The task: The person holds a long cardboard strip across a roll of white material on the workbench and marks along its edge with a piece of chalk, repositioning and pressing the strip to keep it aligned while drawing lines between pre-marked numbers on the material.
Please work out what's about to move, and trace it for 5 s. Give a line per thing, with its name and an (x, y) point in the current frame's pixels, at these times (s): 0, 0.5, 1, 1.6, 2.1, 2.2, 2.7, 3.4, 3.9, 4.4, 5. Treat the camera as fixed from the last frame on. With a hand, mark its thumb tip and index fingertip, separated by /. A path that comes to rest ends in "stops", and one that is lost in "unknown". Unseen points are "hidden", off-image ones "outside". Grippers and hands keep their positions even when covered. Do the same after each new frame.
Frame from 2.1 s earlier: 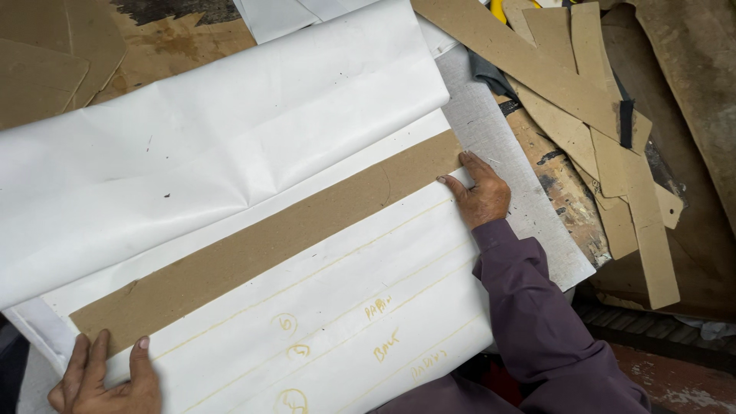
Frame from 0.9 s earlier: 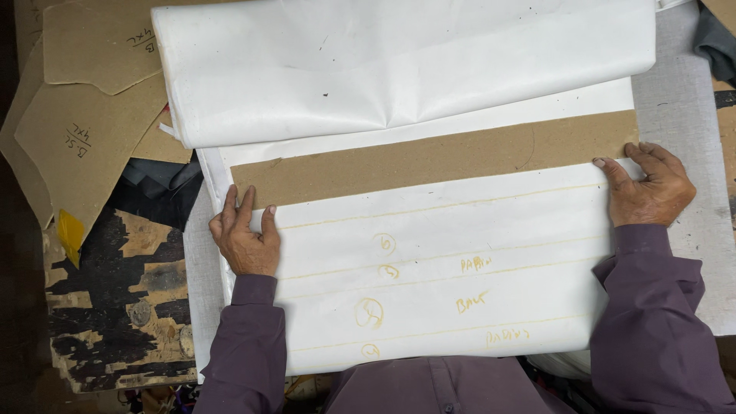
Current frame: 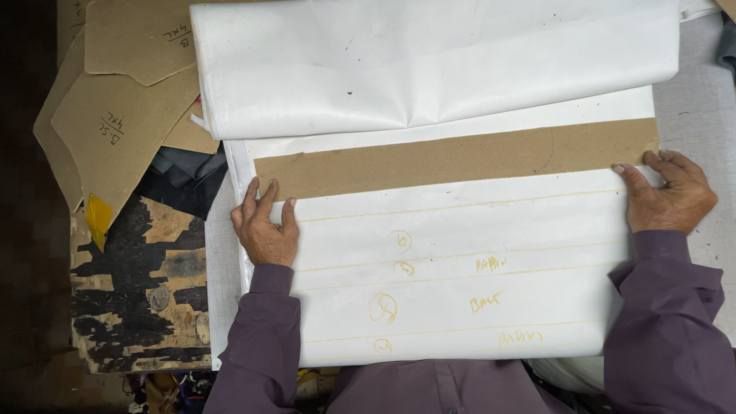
long brown cardboard strip: (457, 159) (461, 162) (488, 161) (478, 162) (485, 163) (481, 163) (451, 162) (400, 170) (415, 159) (442, 155) (450, 157)
small piece of yellow chalk: hidden hidden (490, 200) (295, 207) hidden hidden hidden hidden (495, 208) (397, 200) (394, 201)
left hand: (291, 204)/(277, 184) (297, 208)/(285, 188) (287, 189)/(322, 169) (309, 189)/(346, 165) (298, 188)/(341, 166) (292, 189)/(337, 168) (262, 189)/(306, 167) (222, 193)/(264, 177) (319, 224)/(278, 165) (342, 230)/(303, 162) (354, 231)/(313, 162)
right hand: (615, 167)/(645, 155) (625, 174)/(654, 158) (491, 210)/(481, 199) (301, 212)/(294, 205) (304, 211)/(289, 208) (312, 208)/(305, 207) (446, 192)/(441, 188) (628, 175)/(623, 170) (501, 213)/(495, 202) (399, 206)/(400, 198) (398, 205)/(397, 195)

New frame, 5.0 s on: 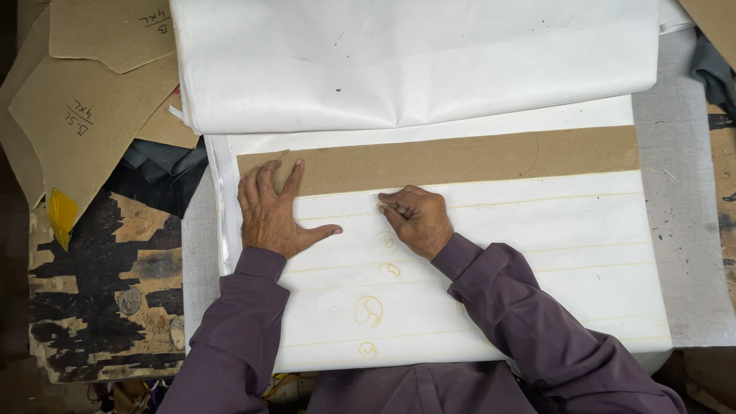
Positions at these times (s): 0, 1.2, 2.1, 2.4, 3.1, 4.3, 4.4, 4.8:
long brown cardboard strip: (438, 162) (424, 161) (418, 161) (417, 165) (414, 165) stops
small piece of yellow chalk: (382, 205) (445, 195) (439, 191) (441, 195) (443, 196) (447, 200) (450, 201) (454, 206)
left hand: (341, 235)/(300, 163) (331, 232)/(290, 166) (321, 227)/(283, 165) (320, 229)/(282, 168) (316, 231)/(278, 170) (311, 233)/(273, 175) stops
right hand: (386, 209)/(385, 199) (447, 201)/(447, 190) (440, 195)/(438, 180) (440, 202)/(442, 192) (445, 202)/(449, 193) (447, 205)/(450, 200) (450, 205)/(453, 201) (454, 205)/(460, 207)

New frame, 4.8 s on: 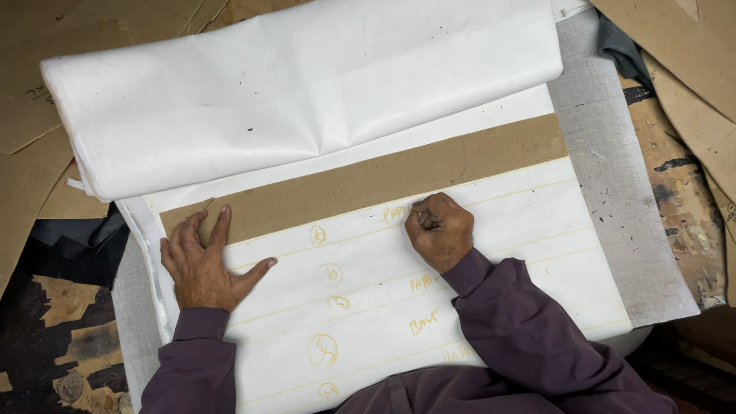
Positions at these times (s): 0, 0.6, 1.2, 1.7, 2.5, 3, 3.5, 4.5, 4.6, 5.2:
small piece of yellow chalk: (414, 212) (420, 251) (408, 244) (407, 247) (402, 246) (405, 252) (403, 248) (487, 196) (502, 192) hidden
right hand: (414, 211)/(419, 212) (423, 257)/(423, 248) (413, 251)/(413, 238) (409, 255)/(408, 242) (408, 252)/(407, 242) (410, 258)/(409, 249) (411, 257)/(408, 246) (489, 199)/(492, 193) (507, 192)/(506, 187) (454, 127)/(458, 85)

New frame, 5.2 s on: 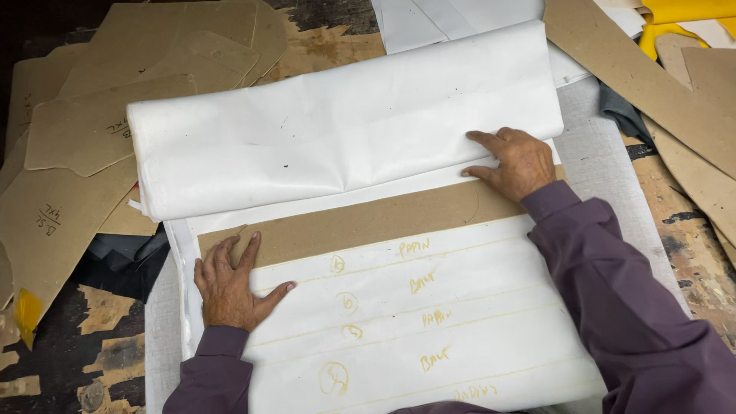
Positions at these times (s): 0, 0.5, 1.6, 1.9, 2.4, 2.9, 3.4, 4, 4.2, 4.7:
long brown cardboard strip: (383, 220) (374, 221) (394, 284) (394, 284) (394, 284) (394, 284) (394, 284) (394, 284) (394, 284) (401, 287)
partly unrolled white material: (376, 197) (376, 197) (378, 185) (383, 211) (400, 241) (407, 232) (394, 246) (370, 209) (383, 224) (383, 224)
left hand: (295, 286)/(256, 237) (279, 287)/(241, 247) (216, 344)/(209, 343) (214, 380)/(208, 378) outside (246, 380)/(208, 353) (225, 259)/(238, 221) (140, 62)/(109, 33) (170, 96)/(138, 48) (248, 336)/(231, 312)
right hand: (470, 175)/(475, 138) (486, 163)/(489, 133) (592, 262)/(602, 274) (605, 293)/(616, 305) (625, 332)/(643, 344) (607, 277)/(632, 270) (512, 193)/(506, 169) outside (464, 90)/(463, 80) (590, 274)/(606, 260)

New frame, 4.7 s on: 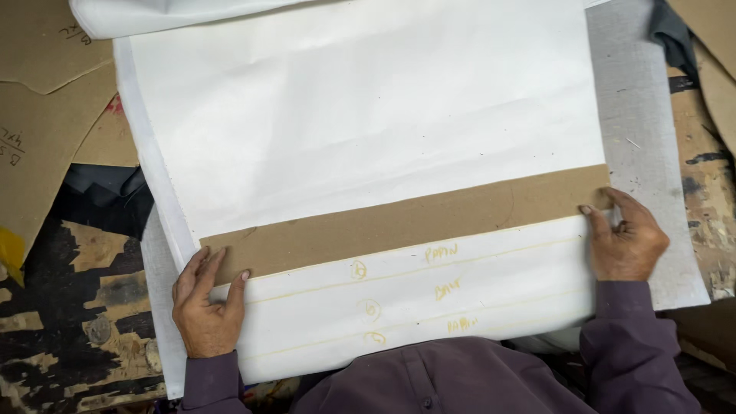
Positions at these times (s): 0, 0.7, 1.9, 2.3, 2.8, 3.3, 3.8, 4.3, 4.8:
long brown cardboard strip: (408, 222) (399, 223) (414, 222) (413, 219) (410, 224) (387, 232) (383, 233) (386, 232) (403, 224)
small piece of yellow chalk: hidden hidden hidden hidden (532, 218) (320, 215) (228, 226) (218, 226) (348, 207)
left hand: (244, 270)/(224, 246) (243, 271)/(212, 253) (264, 265)/(226, 240) (330, 249)/(309, 232) (333, 255)/(287, 229) (337, 253)/(254, 229) (342, 252)/(260, 236) (335, 252)/(263, 246) (334, 255)/(252, 241)
right hand: (588, 212)/(607, 197) (584, 202)/(585, 189) (595, 199)/(591, 191) (600, 203)/(596, 191) (533, 223)/(518, 208) (314, 222)/(306, 214) (236, 228)/(219, 223) (222, 230)/(212, 224) (350, 211)/(344, 206)

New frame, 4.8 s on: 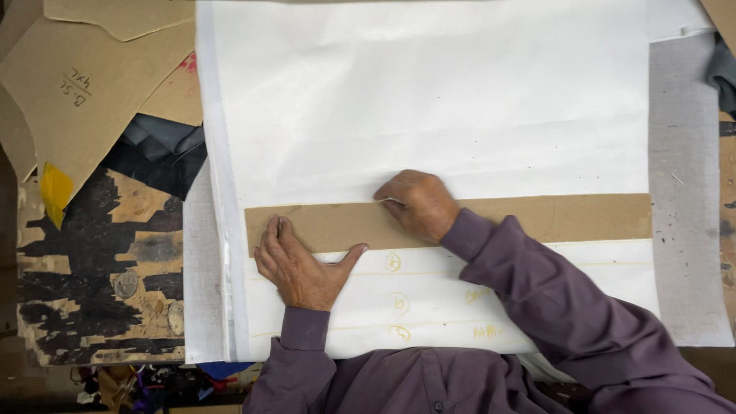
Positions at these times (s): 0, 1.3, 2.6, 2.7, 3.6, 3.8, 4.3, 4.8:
long brown cardboard strip: (453, 220) (419, 218) (450, 194) (445, 165) (426, 158) (421, 157) (425, 155) (435, 155)
small piece of yellow chalk: (385, 200) (648, 195) (669, 178) (664, 149) (632, 145) stops
left hand: (362, 246)/(285, 220) (331, 249)/(262, 224) (224, 202)/(214, 177) (226, 179)/(214, 154) (258, 197)/(239, 171) (255, 197)/(237, 172) (255, 195)/(234, 171) (265, 193)/(243, 159)
right hand: (387, 204)/(382, 198) (660, 198)/(656, 189) (661, 192)/(674, 184) (661, 157)/(671, 149) (635, 149)/(640, 140) (637, 146)/(640, 138) (635, 147)/(638, 141) (632, 150)/(637, 141)

